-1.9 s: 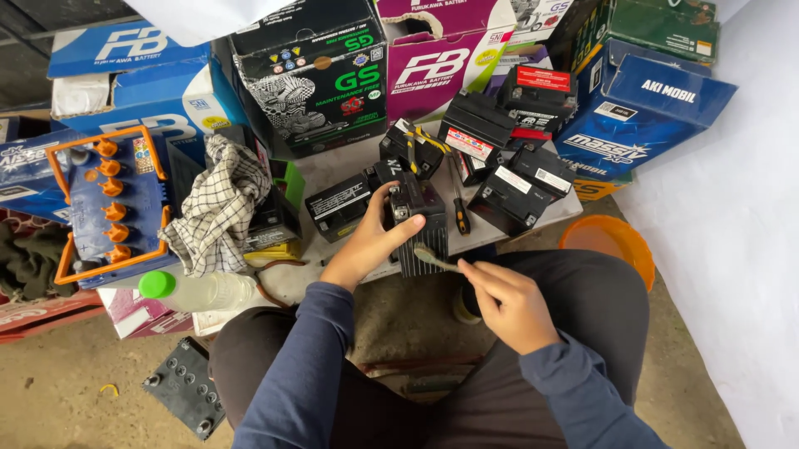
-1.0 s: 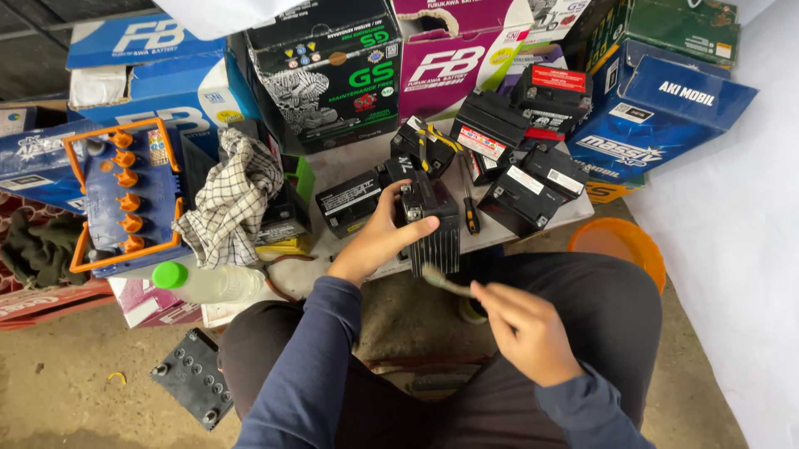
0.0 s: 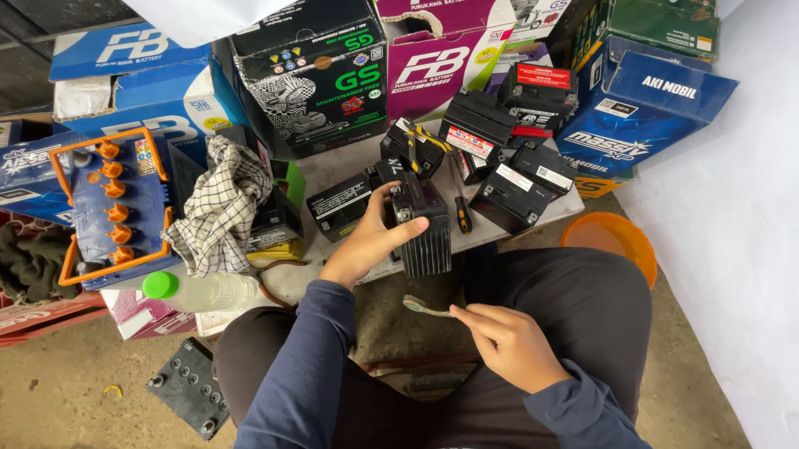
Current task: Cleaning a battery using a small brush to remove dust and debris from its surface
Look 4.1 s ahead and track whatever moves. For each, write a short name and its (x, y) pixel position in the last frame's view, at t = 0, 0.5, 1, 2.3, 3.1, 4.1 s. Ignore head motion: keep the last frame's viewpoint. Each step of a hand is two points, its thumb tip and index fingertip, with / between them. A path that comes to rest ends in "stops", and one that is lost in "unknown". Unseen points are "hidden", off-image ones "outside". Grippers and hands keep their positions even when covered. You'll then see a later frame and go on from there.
pale green toothbrush: (437, 313) (463, 301) (473, 293) (478, 288) (453, 269) (439, 269)
right hand: (473, 318)/(449, 305) (497, 310)/(477, 295) (506, 303)/(483, 286) (512, 295)/(492, 281) (481, 276)/(462, 258) (469, 286)/(454, 265)

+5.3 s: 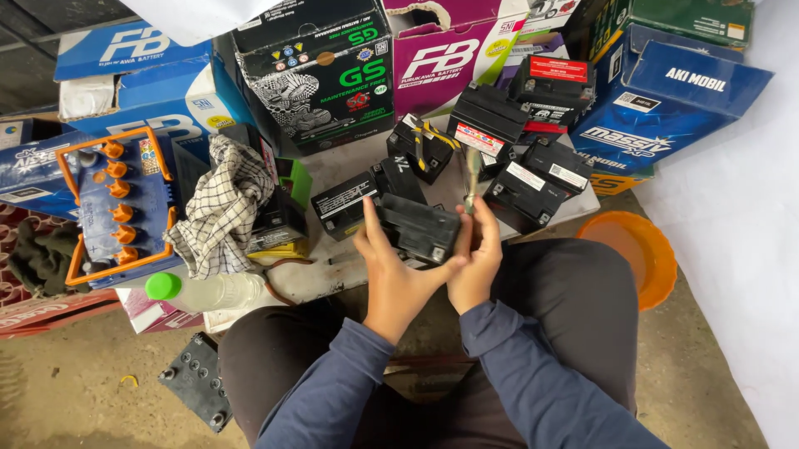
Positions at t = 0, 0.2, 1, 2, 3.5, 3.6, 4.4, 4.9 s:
pale green toothbrush: (471, 190) (479, 191) (458, 274) (461, 260) (454, 269) (461, 265) (479, 260) (463, 255)
left hand: (464, 260)/(355, 194) (461, 269)/(368, 189) (442, 261)/(428, 203) (429, 261)/(395, 213) stops
right hand: (464, 222)/(473, 201) (472, 220)/(480, 200) (457, 296)/(458, 276) (464, 289)/(464, 266) (462, 309)/(461, 283) (467, 303)/(467, 279) (483, 292)/(485, 270) (473, 291)/(471, 263)

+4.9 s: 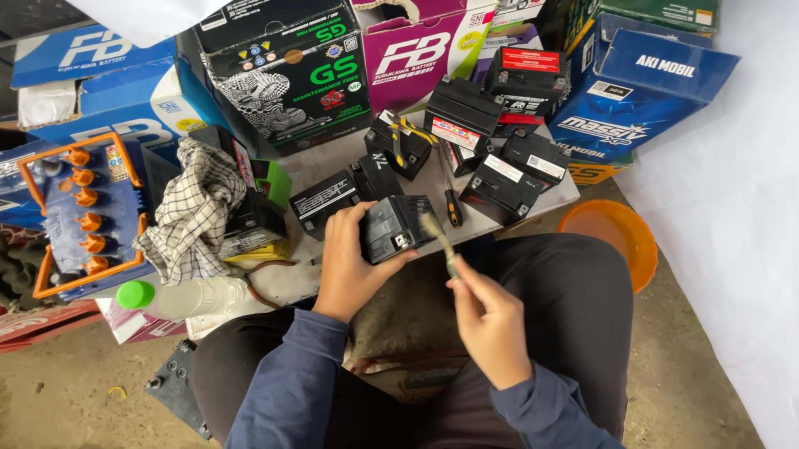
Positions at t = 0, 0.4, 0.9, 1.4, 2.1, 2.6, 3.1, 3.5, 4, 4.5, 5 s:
small black ribbed battery: (398, 227) (398, 227) (397, 228) (397, 230) (395, 231) (383, 233) (387, 235) stops
pale green toothbrush: (446, 247) (431, 247) (451, 244) (434, 240) (447, 229) (423, 233) (407, 237) (409, 235) (419, 237) (413, 233) (408, 234)
left hand: (413, 258)/(370, 203) (411, 257)/(369, 203) (413, 256)/(368, 203) (411, 259)/(368, 205) (408, 261)/(364, 208) (394, 264)/(347, 216) (398, 266)/(354, 214) (401, 264)/(359, 215) stops
right hand: (457, 282)/(454, 255) (439, 286)/(436, 258) (457, 270)/(455, 245) (441, 279)/(439, 251) (459, 261)/(454, 237) (439, 267)/(432, 239) (426, 275)/(413, 245) (429, 276)/(419, 245) (436, 272)/(427, 243) (430, 269)/(422, 243) (427, 270)/(417, 243)

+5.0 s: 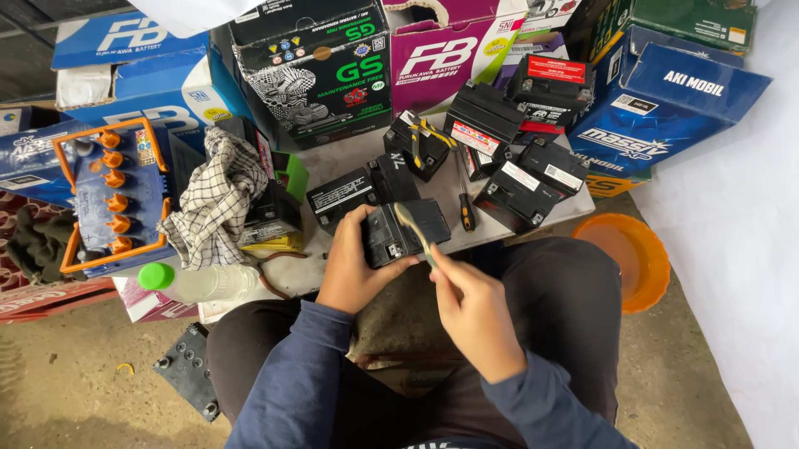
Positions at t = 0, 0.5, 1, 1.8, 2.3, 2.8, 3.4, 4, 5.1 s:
pale green toothbrush: (421, 237) (446, 255) (447, 253) (429, 230) (430, 236) (443, 234) (429, 238) (477, 230) (460, 255)
right hand: (438, 274)/(430, 246) (458, 295)/(454, 267) (460, 290)/(455, 259) (445, 271)/(437, 242) (445, 281)/(439, 249) (455, 272)/(449, 245) (441, 281)/(434, 250) (483, 267)/(483, 241) (469, 285)/(467, 262)

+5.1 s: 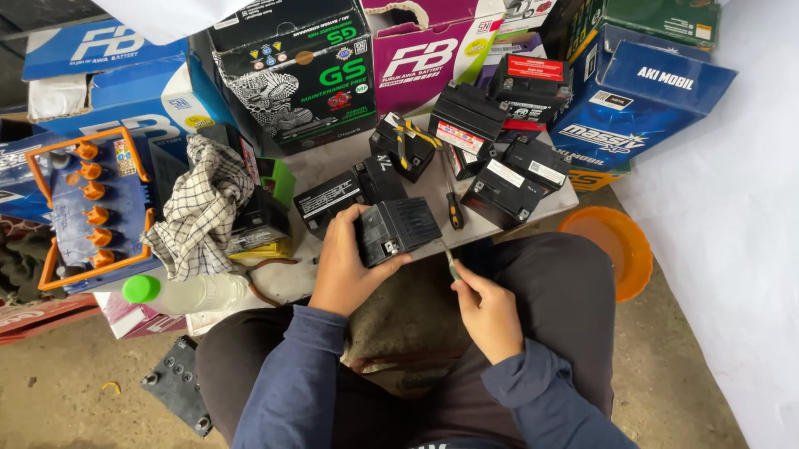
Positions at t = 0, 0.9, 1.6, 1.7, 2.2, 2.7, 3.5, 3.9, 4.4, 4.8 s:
small black ribbed battery: (396, 231) (397, 230) (396, 229) (397, 229) (399, 228) (410, 223) stops
pale green toothbrush: (448, 254) (417, 243) (423, 219) (440, 217) (438, 227) (436, 228) (409, 246) (403, 238) (396, 242) (451, 218)
left hand: (408, 259)/(368, 210) (410, 257)/(369, 209) (409, 258)/(366, 207) (409, 258)/(366, 207) (411, 255)/(370, 206) (430, 247)/(395, 191) (402, 268)/(364, 203) (400, 269)/(371, 216) stops
right hand: (459, 284)/(456, 261) (433, 281)/(427, 253) (442, 254)/(431, 226) (455, 246)/(445, 220) (450, 258)/(444, 232) (452, 253)/(446, 229) (437, 280)/(423, 252) (431, 272)/(412, 244) (426, 276)/(406, 248) (465, 249)/(458, 224)

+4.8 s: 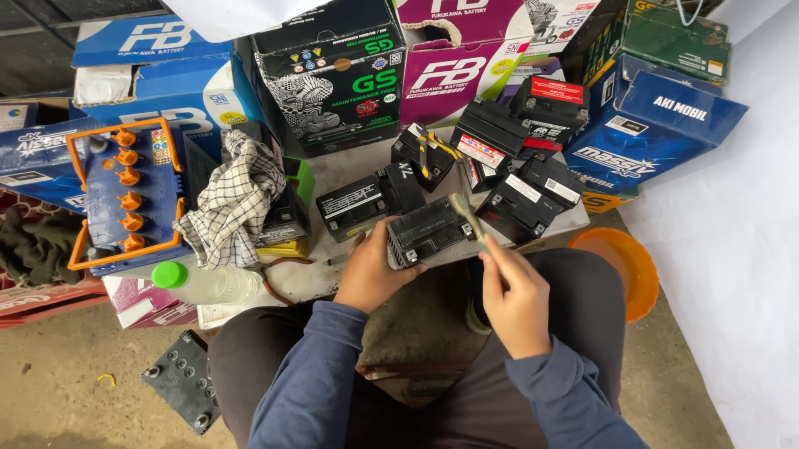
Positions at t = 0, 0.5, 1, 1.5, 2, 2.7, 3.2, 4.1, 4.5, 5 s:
pale green toothbrush: (476, 227) (472, 279) (516, 244) (484, 259) (511, 231) (496, 229) (498, 227) (519, 216) (498, 227) (484, 266)
right hand: (488, 258)/(483, 233) (497, 308)/(486, 284) (541, 271)/(529, 249) (496, 281)/(495, 260) (522, 261)/(518, 235) (536, 236)/(512, 225) (535, 236)/(511, 223) (555, 223)/(536, 214) (529, 235)/(509, 221) (492, 294)/(489, 275)

